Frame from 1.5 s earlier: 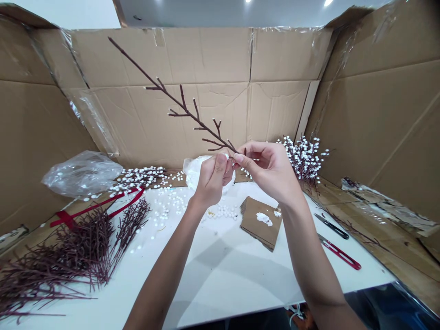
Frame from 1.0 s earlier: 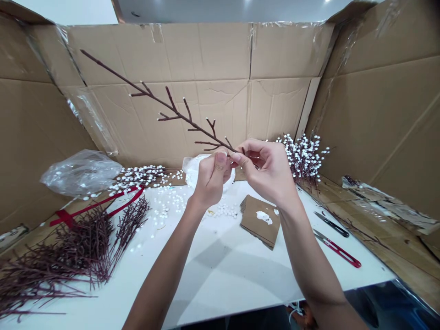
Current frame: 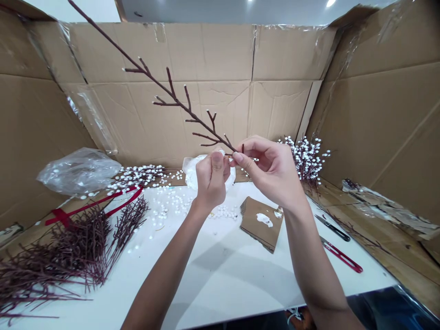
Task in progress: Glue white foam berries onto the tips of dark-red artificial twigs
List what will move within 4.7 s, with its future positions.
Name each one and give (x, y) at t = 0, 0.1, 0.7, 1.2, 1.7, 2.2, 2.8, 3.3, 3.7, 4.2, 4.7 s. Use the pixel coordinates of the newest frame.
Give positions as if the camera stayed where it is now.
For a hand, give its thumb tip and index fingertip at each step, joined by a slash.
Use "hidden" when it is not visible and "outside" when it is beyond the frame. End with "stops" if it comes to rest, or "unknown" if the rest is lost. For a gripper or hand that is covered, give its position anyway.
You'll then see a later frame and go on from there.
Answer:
dark-red artificial twig: (195, 118) (196, 119) (195, 127) (195, 127) (195, 126) (193, 119) (195, 121) (194, 122) (192, 122) (197, 119) (223, 114)
white foam berry: (222, 153) (224, 153) hidden hidden hidden (224, 153) (224, 153) (224, 154) (220, 151) (216, 148) (238, 130)
left hand: (218, 152)/(218, 174) (221, 152)/(221, 174) (225, 153)/(225, 174) (227, 153)/(228, 175) (227, 152)/(227, 175) (220, 151)/(223, 175) (224, 148)/(223, 173) (224, 148)/(223, 173) (223, 148)/(223, 176) (213, 139)/(213, 169) (221, 158)/(216, 153)
right hand: (229, 159)/(236, 163) (232, 157)/(238, 163) (235, 158)/(237, 166) (235, 158)/(236, 166) (230, 157)/(234, 165) (231, 154)/(234, 159) (227, 152)/(230, 164) (229, 152)/(226, 163) (227, 152)/(226, 164) (222, 161)/(223, 146) (237, 143)/(234, 139)

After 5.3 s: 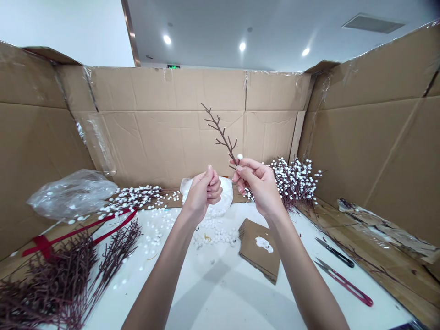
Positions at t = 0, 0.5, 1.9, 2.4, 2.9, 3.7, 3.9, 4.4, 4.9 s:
dark-red artificial twig: (228, 146) (228, 147) (214, 152) (212, 153) (210, 154) stops
white foam berry: (240, 157) (241, 161) (231, 171) (228, 173) (227, 175) (226, 176) stops
left hand: (219, 164)/(211, 185) (219, 169)/(209, 185) (214, 163)/(210, 179) (213, 161)/(213, 181) (212, 160)/(214, 182) (206, 159)/(211, 186) (205, 158)/(209, 185) (206, 158)/(208, 186) (210, 162)/(212, 186)
right hand: (236, 168)/(230, 165) (232, 165)/(229, 171) (226, 175)/(222, 176) (230, 178)/(221, 179) (230, 179)/(222, 180) (229, 180)/(219, 182) stops

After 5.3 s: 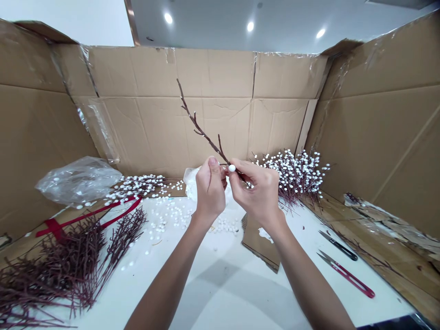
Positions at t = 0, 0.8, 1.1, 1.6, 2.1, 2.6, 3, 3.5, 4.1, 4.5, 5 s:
right hand: (235, 172)/(231, 184) (237, 172)/(229, 179) (238, 173)/(231, 179) (233, 170)/(225, 172) (233, 170)/(225, 176) (232, 170)/(225, 178) (230, 172)/(222, 174) (233, 172)/(222, 171) (232, 172)/(221, 173) stops

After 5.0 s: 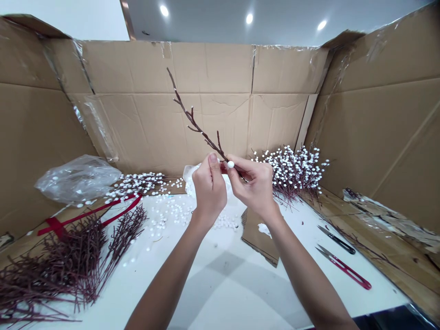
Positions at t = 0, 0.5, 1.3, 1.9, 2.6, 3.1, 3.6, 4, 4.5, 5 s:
dark-red artificial twig: (209, 140) (208, 139) (227, 133) (210, 138) (209, 140) (207, 141) (206, 142) (205, 142) (237, 126) (230, 126)
white foam berry: (230, 164) (229, 164) (229, 164) (228, 164) (233, 161) (234, 163) (232, 164) (231, 163) (250, 147) (237, 151)
white foam berry: hidden (217, 160) (221, 162) (215, 160) (218, 161) hidden hidden hidden (236, 144) (231, 144)
left hand: (214, 155)/(221, 175) (212, 153)/(220, 174) (217, 155)/(219, 179) (211, 154)/(215, 175) (215, 154)/(216, 177) (218, 153)/(221, 178) (216, 157)/(224, 178) (215, 155)/(222, 179) (234, 183)/(238, 191) (256, 183)/(249, 197)
right hand: (231, 169)/(221, 172) (226, 177)/(220, 160) (228, 166)/(223, 167) (217, 172)/(218, 164) (227, 165)/(223, 166) (235, 168)/(224, 164) (236, 170)/(223, 166) (231, 169)/(220, 168) (238, 155)/(242, 150) (235, 159)/(246, 146)

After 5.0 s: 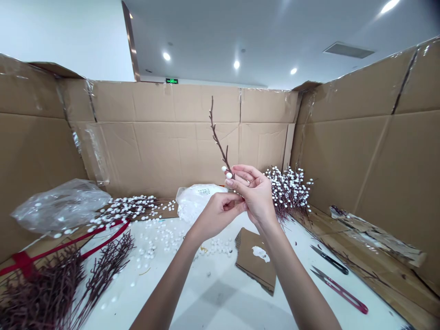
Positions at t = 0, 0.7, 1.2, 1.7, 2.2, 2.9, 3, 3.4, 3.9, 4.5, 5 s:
dark-red artificial twig: (223, 154) (216, 163) (210, 162) (205, 163) (220, 165) (236, 161) (237, 161) (232, 162) (232, 162) (230, 165) (233, 161)
white foam berry: (229, 175) hidden hidden (205, 176) (217, 179) (236, 185) (239, 186) (236, 189) (242, 181) stops
white foam berry: (224, 169) (217, 176) (210, 176) (202, 170) (218, 181) hidden hidden hidden hidden hidden hidden
left hand: (247, 203)/(242, 217) (240, 196)/(238, 212) (230, 193)/(228, 208) (214, 201)/(213, 211) (230, 205)/(231, 218) (239, 213)/(245, 219) (230, 212)/(241, 214) (227, 200)/(234, 199) (220, 180)/(215, 179) stops
right hand: (227, 182)/(236, 170) (234, 188)/(238, 167) (238, 187)/(236, 171) (226, 202)/(211, 203) (228, 179)/(231, 169) (233, 175)/(237, 178) (234, 175)/(238, 178) (231, 179)/(235, 183) (230, 183)/(240, 186) (229, 186)/(241, 190) (228, 180)/(237, 186)

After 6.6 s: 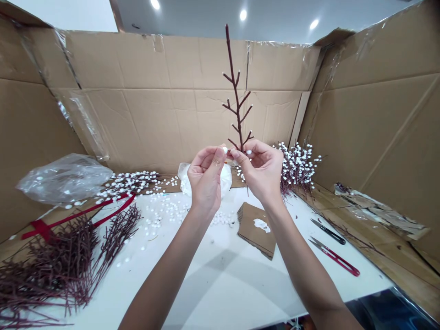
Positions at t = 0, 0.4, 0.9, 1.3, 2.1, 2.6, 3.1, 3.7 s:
dark-red artificial twig: (239, 124) (238, 122) (230, 126) (235, 124) (242, 124) (243, 134) (260, 130) (261, 129)
white foam berry: (249, 152) (249, 152) (244, 151) (246, 152) (238, 157) (250, 147) (253, 153) (253, 156)
white foam berry: hidden hidden hidden hidden hidden (255, 126) (270, 141) (272, 144)
white foam berry: (224, 150) (226, 149) (222, 149) (224, 149) (230, 140) (236, 140) hidden hidden
left hand: (224, 150)/(218, 152) (227, 150)/(220, 150) (218, 148)/(213, 150) (223, 147)/(218, 151) (215, 146)/(218, 147) (256, 188)/(255, 190) (251, 189)/(252, 195) (244, 189)/(244, 188)
right hand: (230, 149)/(238, 157) (228, 149)/(240, 158) (229, 152)/(232, 154) (229, 150)/(234, 155) (238, 145)/(234, 145) (248, 139)/(240, 139) (255, 135)/(253, 135) (254, 138)/(254, 148)

